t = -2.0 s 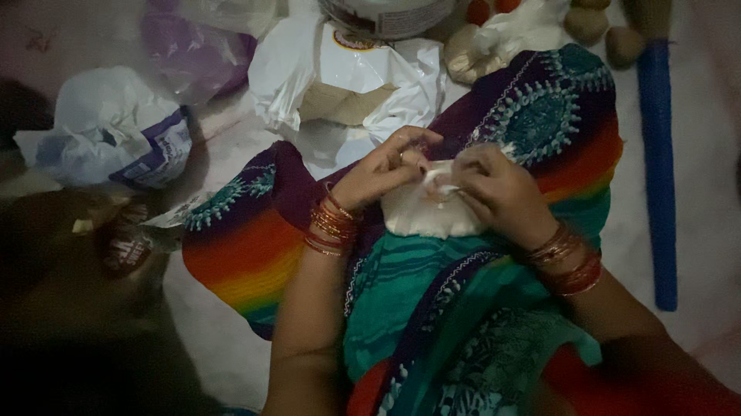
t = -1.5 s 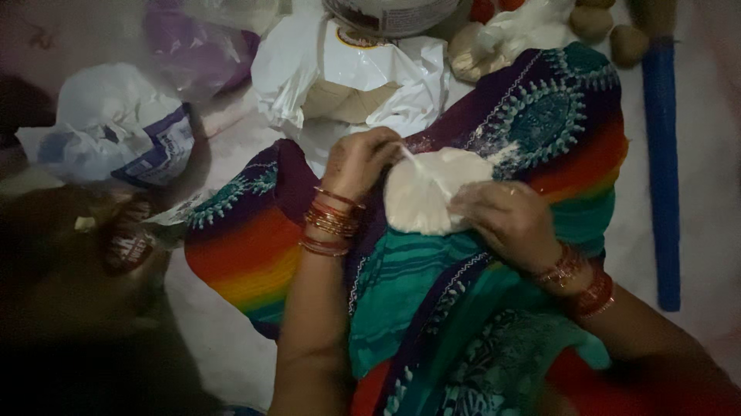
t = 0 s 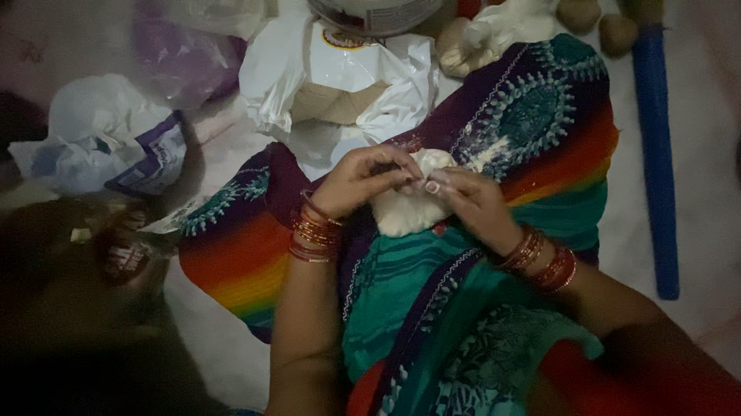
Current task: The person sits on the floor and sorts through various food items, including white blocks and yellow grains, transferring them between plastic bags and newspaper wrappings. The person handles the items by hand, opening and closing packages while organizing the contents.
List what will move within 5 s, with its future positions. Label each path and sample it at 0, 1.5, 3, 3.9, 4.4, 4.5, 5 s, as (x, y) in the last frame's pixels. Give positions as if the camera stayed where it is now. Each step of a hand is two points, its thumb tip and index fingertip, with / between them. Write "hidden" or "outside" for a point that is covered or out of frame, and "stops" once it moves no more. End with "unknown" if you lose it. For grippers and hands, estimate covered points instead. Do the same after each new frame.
small tied bag of white flour: (413, 196) (415, 197) (339, 91) stops
red string: (439, 229) (439, 229) (439, 229) (439, 229) (433, 178) (437, 176) outside
left hand: (406, 177)/(416, 173) (418, 187)/(430, 168) (274, 99)/(237, 73) (341, 109)/(328, 75) (351, 111)/(336, 75) (349, 113)/(334, 77) (336, 119)/(317, 87)
right hand: (441, 189)/(430, 176) (439, 196)/(436, 191) (378, 90)/(376, 67) (476, 92)/(501, 42) (440, 246)/(431, 238) (443, 246)/(432, 237) (645, 141)/(647, 123)

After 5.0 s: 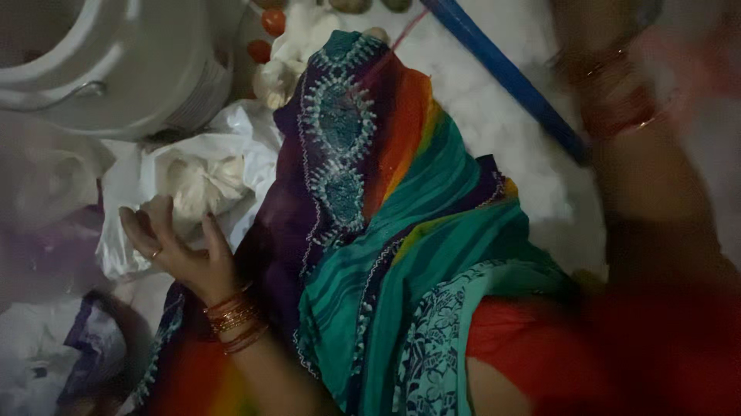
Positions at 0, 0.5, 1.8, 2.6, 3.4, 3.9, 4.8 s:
small tied bag of white flour: (206, 185) (206, 185) (206, 185) (206, 185) (148, 220) (133, 253) (150, 267)
large white printed plastic bag: (188, 187) (188, 187) (188, 187) (156, 214) (137, 214) (118, 243) (146, 236)
white plastic bucket: (113, 64) (113, 64) (113, 64) (91, 140) outside outside (45, 96)
left hand: (206, 211)/(167, 199) (209, 206)/(172, 197) (177, 246)/(111, 220) (81, 260)/(38, 249) (16, 317)/outside (39, 301)/outside (23, 309)/outside
right hand: (446, 67)/(435, 53) (518, 31)/(516, 12) (266, 132)/(243, 98) (198, 91)/(135, 86) (190, 85)/(194, 82) (172, 233)/(167, 231) (126, 46)/(122, 17)

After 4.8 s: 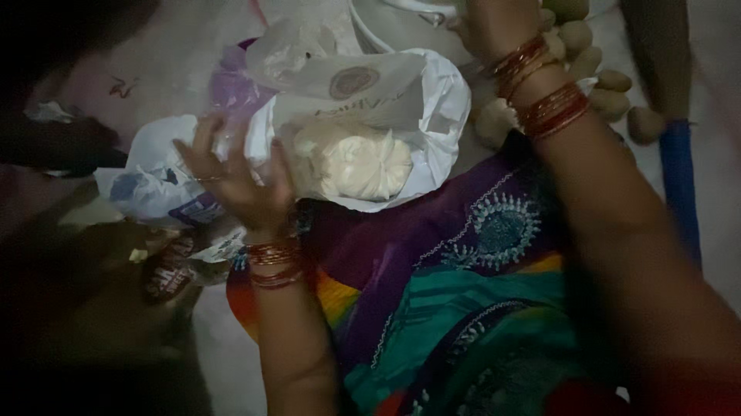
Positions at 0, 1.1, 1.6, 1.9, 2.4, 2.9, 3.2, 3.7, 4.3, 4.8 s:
white plastic bucket: (417, 25) (475, 70) (456, 72) (445, 74) (454, 57) (443, 74) (437, 85) stops
small translucent bag of food packets: hidden hidden (462, 34) (445, 34) (529, 229) (497, 255) (493, 246) (508, 245) stops
left hand: (272, 139)/(245, 120) (459, 170)/(469, 137) (450, 164)/(463, 131) (449, 164)/(462, 128) (441, 121)/(460, 69) unknown
right hand: (450, 24)/(469, 6) (496, 7)/(510, 12) (498, 65)/(502, 41) (497, 29)/(503, 36) (562, 234)/(574, 216) (539, 240)/(532, 226) (519, 260)/(514, 243) (502, 259)/(515, 240) (506, 258)/(516, 245) (508, 263)/(519, 251)

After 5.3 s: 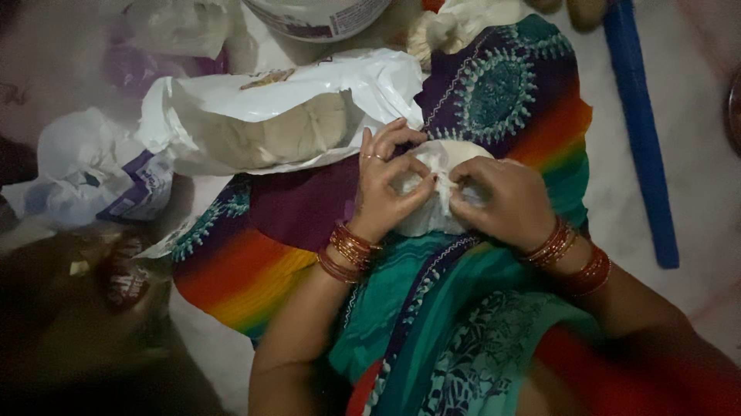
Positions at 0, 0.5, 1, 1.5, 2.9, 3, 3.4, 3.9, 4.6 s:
newspaper packet of yellow lentils: hidden hidden hidden (415, 173) (426, 189) (432, 192) (429, 180) (434, 181) (439, 185)
left hand: (431, 180)/(422, 178) (426, 183)/(418, 178) (400, 181)/(389, 173) (352, 175)/(356, 142) (343, 235)/(370, 199) (343, 234)/(371, 197) (342, 221)/(367, 184) (418, 207)/(416, 174) (420, 214)/(423, 208)
right hand: (452, 197)/(458, 179) (459, 205)/(452, 178) (517, 161)/(522, 116) (518, 164)/(515, 151) (448, 213)/(445, 197) (456, 219)/(453, 204) (472, 196)/(470, 178) (466, 211)/(462, 201) (469, 192)/(467, 168)

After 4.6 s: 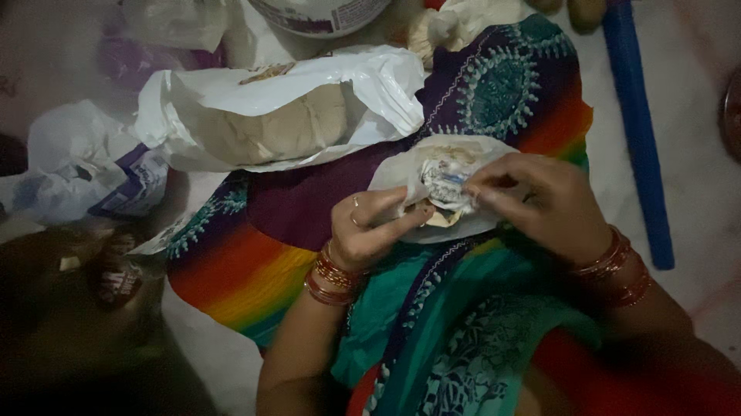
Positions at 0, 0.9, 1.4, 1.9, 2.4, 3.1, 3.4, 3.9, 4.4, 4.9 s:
small translucent bag of food packets: (446, 187) (445, 188) (446, 195) (429, 199) (430, 194) (417, 204) (408, 209) (407, 208) (416, 202) (432, 197)
newspaper packet of yellow lentils: (445, 188) (446, 187) (430, 167) (397, 150) (382, 138) (388, 164) (387, 162) (377, 160) (369, 158) (383, 139)
left hand: (424, 216)/(428, 211) (404, 200)/(389, 165) (370, 183)/(361, 168) (341, 160)/(340, 147) (308, 154)/(310, 134) (295, 162)/(304, 137) (293, 163)/(301, 138) (300, 170)/(303, 172) (314, 171)/(320, 174) (259, 183)/(281, 168)
right hand: (474, 196)/(473, 172) (526, 153)/(524, 149) (521, 117)/(538, 102) (438, 194)/(439, 139) (456, 179)/(464, 169) (457, 251)/(445, 220) (447, 240)/(426, 229) (428, 240)/(414, 206) (422, 203)/(404, 155) (449, 181)/(444, 161)

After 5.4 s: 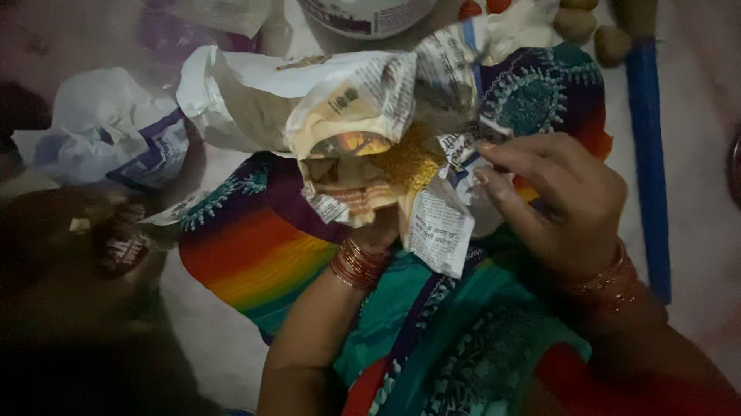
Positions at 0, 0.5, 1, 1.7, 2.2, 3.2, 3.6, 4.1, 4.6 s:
small translucent bag of food packets: (484, 202) (484, 202) (484, 202) (484, 202) (484, 202) (484, 202) (484, 202) (484, 202) (494, 180)
newspaper packet of yellow lentils: (399, 150) (429, 148) (435, 149) (443, 150) (429, 156) (422, 167) (425, 142) (628, 105) (648, 99)
left hand: (369, 171)/(393, 162) (356, 164)/(388, 145) (360, 172)/(401, 148) (360, 164)/(394, 148) (359, 165)/(403, 147) (359, 158)/(409, 146) (405, 176)/(425, 158) (430, 194)/(454, 144) (421, 188)/(425, 148)
right hand: (482, 175)/(483, 149) (462, 180)/(462, 162) (448, 216)/(426, 199) (439, 186)/(413, 153) (509, 170)/(513, 112) (474, 191)/(521, 90) (442, 229)/(439, 156) (626, 126)/(650, 124) (625, 122)/(657, 103)

